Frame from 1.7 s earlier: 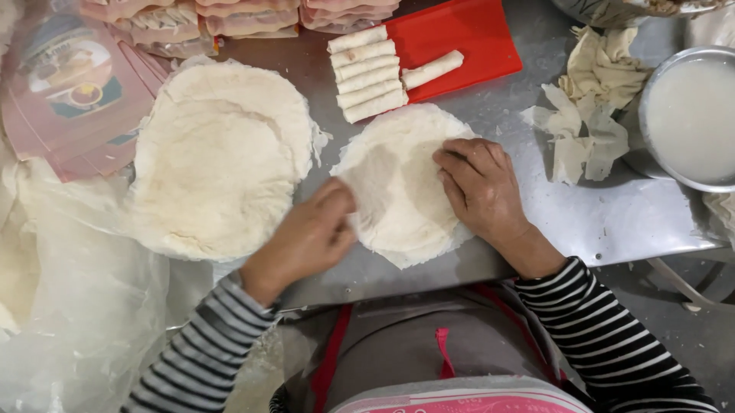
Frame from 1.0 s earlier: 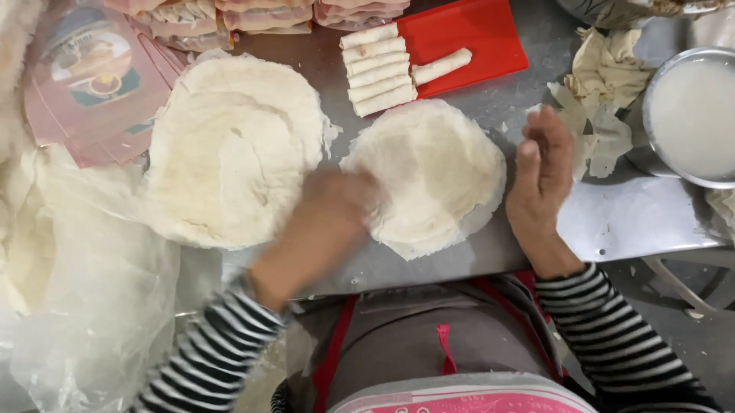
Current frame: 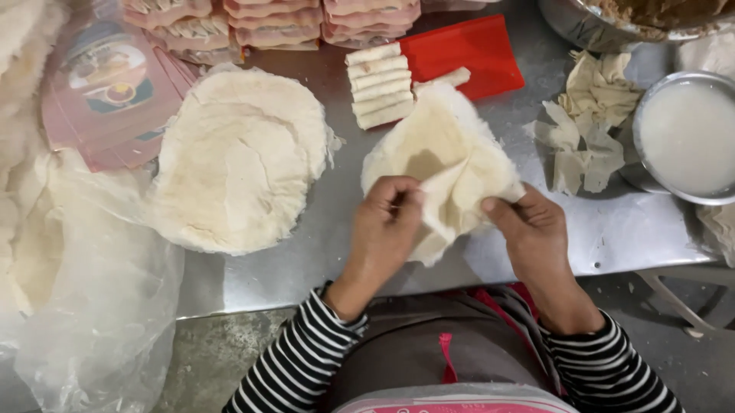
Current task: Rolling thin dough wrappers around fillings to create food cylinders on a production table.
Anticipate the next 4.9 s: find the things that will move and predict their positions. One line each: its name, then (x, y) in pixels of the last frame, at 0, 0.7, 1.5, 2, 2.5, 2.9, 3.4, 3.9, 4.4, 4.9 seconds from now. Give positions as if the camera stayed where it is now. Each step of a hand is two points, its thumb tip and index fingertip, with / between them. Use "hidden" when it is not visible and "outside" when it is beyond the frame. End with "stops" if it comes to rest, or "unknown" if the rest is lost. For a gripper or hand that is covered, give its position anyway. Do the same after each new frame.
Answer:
thin dough wrapper: (446, 166) (469, 209) (600, 143) (432, 183) (437, 193) (440, 180) (429, 212) (423, 207) (413, 211) (411, 211)
round dough wrapper: hidden (412, 170) (228, 165) (235, 170) stops
left hand: (426, 199)/(422, 184) (412, 207)/(416, 191) (320, 192)/(271, 148) (387, 212)/(384, 192) (388, 222)/(384, 206) (392, 219)/(403, 198) (379, 216)/(390, 206) (371, 228)/(375, 202) (392, 202)/(401, 188) (387, 184)/(389, 161)
right hand: (480, 203)/(483, 181) (473, 187)/(482, 181) (612, 179)/(581, 163) (414, 226)/(416, 193) (422, 205)/(416, 195) (410, 204)/(409, 183) (407, 163)/(405, 155) (419, 174)/(414, 162) (418, 210)/(417, 183) (437, 185)/(431, 172)

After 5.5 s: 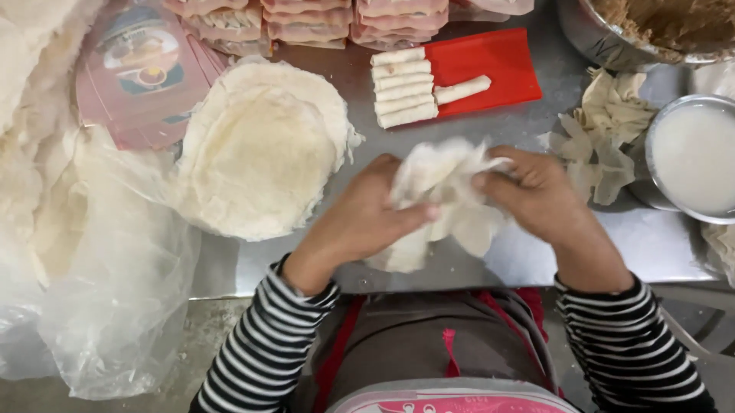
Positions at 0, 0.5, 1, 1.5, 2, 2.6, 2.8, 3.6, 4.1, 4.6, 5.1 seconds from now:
thin dough wrapper: (446, 197) (441, 201) (430, 213) (457, 207) (477, 214) (456, 191) (450, 189) (516, 194) (462, 213) (425, 167) (421, 189)
thin dough wrapper: hidden hidden hidden hidden (431, 231) (411, 192) (422, 204) (331, 185) (249, 185) stops
left hand: (426, 208)/(423, 186) (429, 177)/(440, 179) (403, 218)/(414, 170) (397, 224)/(424, 181) (445, 196)/(429, 175) (439, 216)/(399, 152) (453, 213)/(423, 155) (321, 169)/(316, 166) (418, 214)/(409, 175) (438, 230)/(432, 202) (364, 205)/(374, 185)
right hand: (476, 181)/(477, 178) (436, 207)/(467, 160) (465, 175)/(457, 145) (483, 164)/(473, 137) (476, 163)/(473, 171) (456, 204)/(461, 185) (450, 202)/(462, 177) (519, 153)/(515, 144) (456, 155)/(446, 156) (478, 182)/(479, 181) (469, 252)/(467, 250)

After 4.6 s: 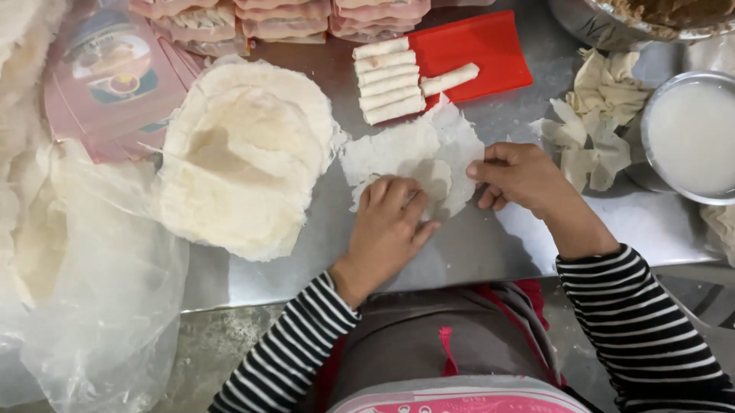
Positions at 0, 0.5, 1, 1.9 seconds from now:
thin dough wrapper: (416, 158) (412, 182) (399, 186) (415, 215)
left hand: (432, 223)/(425, 194) (354, 203)/(363, 181) (386, 222)/(347, 195) (385, 227)/(398, 216)
right hand: (471, 170)/(473, 169) (465, 245)/(463, 243) (404, 216)/(397, 208) (442, 197)/(445, 190)

